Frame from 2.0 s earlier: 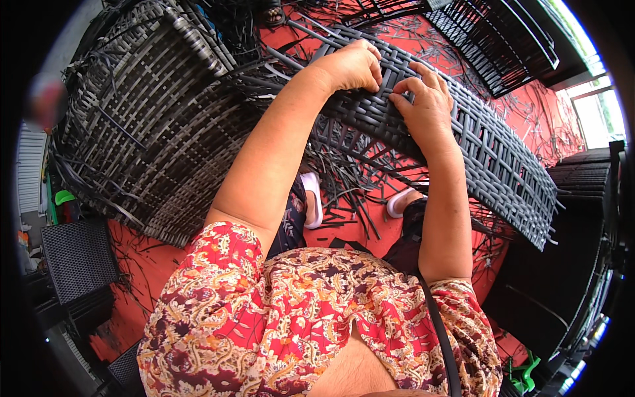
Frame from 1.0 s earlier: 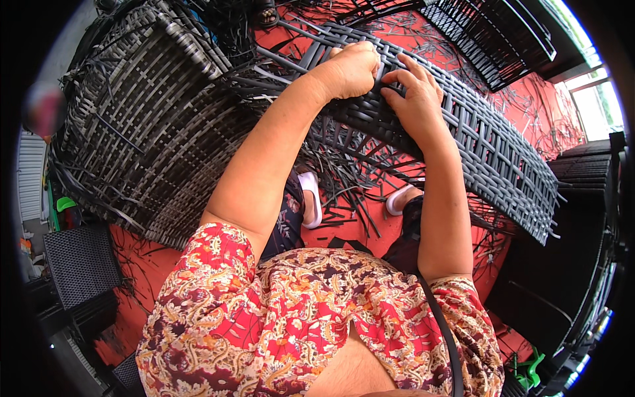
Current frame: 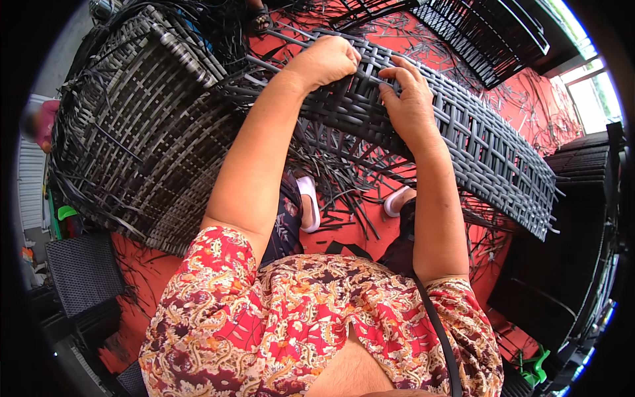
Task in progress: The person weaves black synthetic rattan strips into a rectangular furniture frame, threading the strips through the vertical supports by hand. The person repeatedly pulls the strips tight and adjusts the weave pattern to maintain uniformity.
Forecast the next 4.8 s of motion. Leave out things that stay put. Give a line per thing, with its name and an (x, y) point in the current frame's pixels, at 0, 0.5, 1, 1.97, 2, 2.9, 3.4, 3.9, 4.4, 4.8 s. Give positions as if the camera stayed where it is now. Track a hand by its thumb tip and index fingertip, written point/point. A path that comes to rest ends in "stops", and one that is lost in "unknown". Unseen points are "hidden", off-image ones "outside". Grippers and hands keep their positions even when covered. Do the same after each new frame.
long black rattan strip: (367, 77) (344, 64) (352, 67) (355, 78) (355, 77) (350, 76) (350, 77) (350, 76) (323, 58) (319, 67)
left hand: (354, 70)/(352, 73) (341, 65)/(339, 66) (336, 65)/(338, 62) (342, 84)/(337, 74) (341, 84)/(338, 76) (337, 78)/(348, 69) (336, 84)/(341, 73) (337, 81)/(342, 71) (314, 66)/(314, 57) (303, 65)/(301, 63)
right hand: (383, 87)/(385, 74) (350, 68)/(353, 60) (366, 69)/(372, 74) (366, 73)/(367, 78) (366, 73)/(367, 78) (350, 81)/(350, 77) (352, 81)/(353, 76) (355, 78)/(357, 71) (326, 60)/(327, 60) (328, 60)/(331, 59)

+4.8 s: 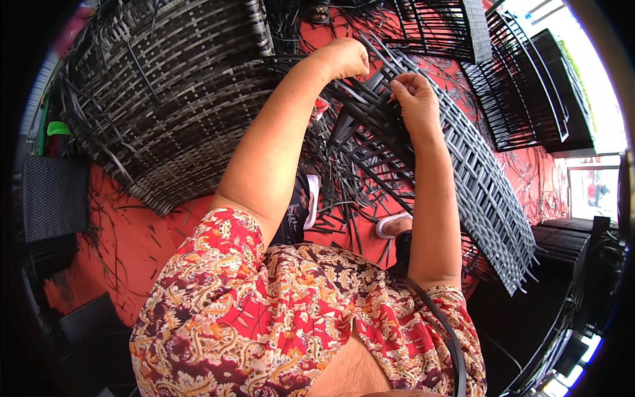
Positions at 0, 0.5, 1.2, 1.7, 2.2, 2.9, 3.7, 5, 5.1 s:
long black rattan strip: (380, 83) (380, 88) (384, 87) (381, 86) (376, 82) (369, 74) (451, 157) (462, 171) (460, 167)
left hand: (366, 75)/(363, 72) (365, 81)/(362, 77) (369, 82)/(362, 74) (369, 81)/(362, 77) (371, 78)/(366, 78) (365, 74)/(366, 69) (362, 71)/(361, 69) (342, 61)/(344, 57) (342, 60)/(343, 57)
right hand: (392, 82)/(394, 81) (392, 89)/(392, 90) (392, 84)/(393, 85) (391, 83)/(391, 85) (384, 82)/(384, 85) (373, 75)/(375, 77) (380, 76)/(385, 70) (501, 249)/(503, 245) (500, 240)/(503, 236)

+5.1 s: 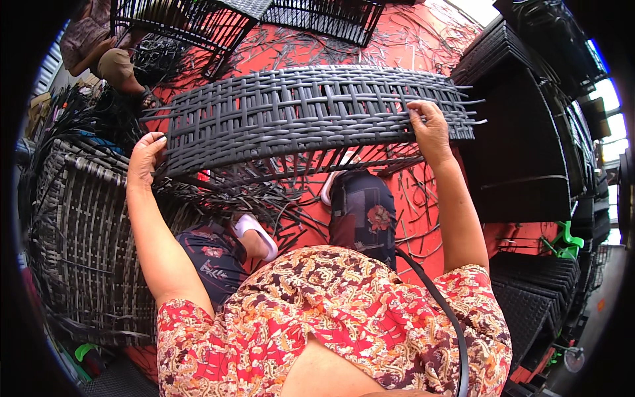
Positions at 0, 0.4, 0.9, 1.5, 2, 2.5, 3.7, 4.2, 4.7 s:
long black rattan strip: (303, 105) (291, 111) (278, 105) (271, 107) (269, 111) (273, 106) (274, 103) stops
left hand: (163, 138)/(163, 135) (165, 137)/(165, 136) (167, 136)/(168, 133) (169, 134)/(168, 128) (169, 133)/(170, 127) (171, 130)/(172, 123) (176, 121)/(178, 114) stops
right hand: (411, 112)/(410, 106) (367, 105)/(366, 95) (274, 110)/(272, 99) (264, 113)/(264, 107) (253, 119)/(255, 109) (233, 120)/(236, 110) (210, 127)/(218, 120) (205, 122)/(208, 112) (200, 121)/(206, 108)

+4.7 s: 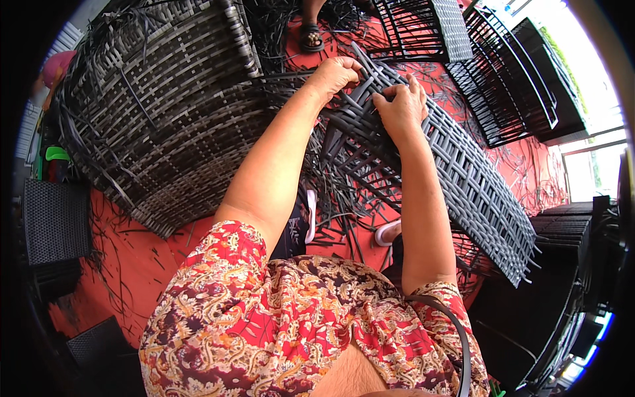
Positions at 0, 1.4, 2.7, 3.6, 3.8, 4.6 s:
long black rattan strip: (442, 147) (441, 168) (444, 163) (456, 174) (455, 166) (453, 167)
left hand: (360, 78)/(367, 74) (335, 67)/(333, 67) (320, 57)/(317, 59) (308, 54)/(306, 53) stops
right hand: (377, 99)/(387, 95) (441, 179)/(446, 171) (512, 236)/(514, 232) (529, 250)/(528, 247) (519, 251)/(519, 247) (527, 234)/(528, 234)

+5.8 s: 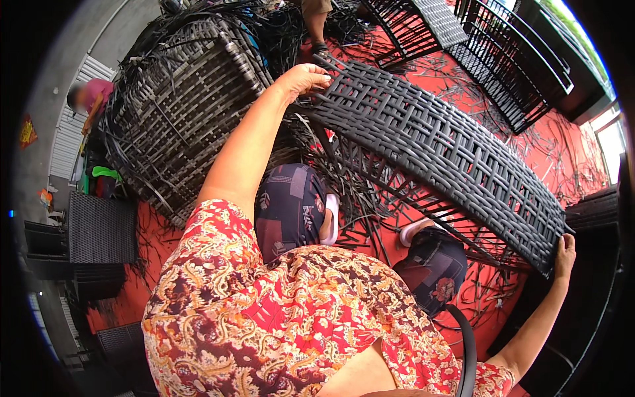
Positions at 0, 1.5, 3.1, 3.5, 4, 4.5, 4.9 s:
long black rattan strip: (451, 139) (451, 149) (454, 144) (459, 146) (469, 155) (445, 161) (445, 155)
left hand: (330, 78)/(330, 76) (335, 71)/(331, 70) (428, 110)/(433, 99) (391, 120)/(392, 107) (402, 130)/(402, 117) (371, 118)/(371, 109) (381, 119)/(385, 105)
right hand: (562, 237)/(561, 238) (530, 201)/(532, 198) (487, 145)/(492, 140) (420, 147)/(435, 126) (419, 171)/(435, 141) (453, 201)/(476, 174) (489, 210)/(516, 189)

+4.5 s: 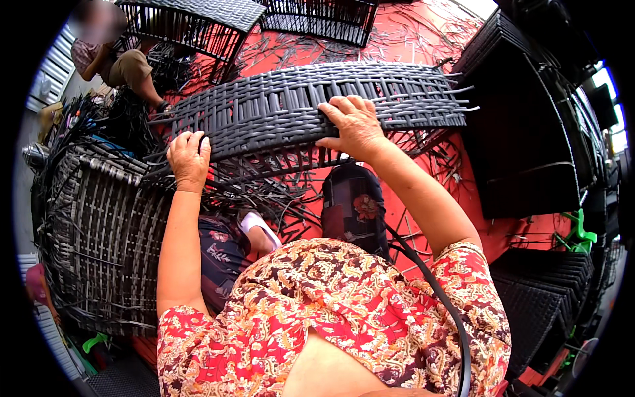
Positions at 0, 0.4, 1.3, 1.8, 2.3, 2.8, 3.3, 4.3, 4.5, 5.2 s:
long black rattan strip: (308, 112) (303, 108) (303, 108) (299, 107) (298, 111) (300, 111) (292, 114) (300, 102) stops
left hand: (207, 140)/(203, 133) (213, 135)/(207, 121) (195, 128)/(192, 124) (172, 151)/(172, 150) (166, 157)/(167, 155) (155, 140)/(154, 142) (140, 146)/(138, 152) (338, 180)/(344, 180) (345, 191)/(354, 187) (473, 359)/(491, 345)
right hand: (323, 143)/(324, 105) (363, 121)/(376, 83) (429, 103)/(429, 85) (432, 97)/(433, 83) (428, 98)/(428, 83) (414, 102)/(419, 88) (446, 130)/(427, 109) (350, 195)/(348, 193) (347, 207)/(339, 203) (462, 341)/(458, 334)

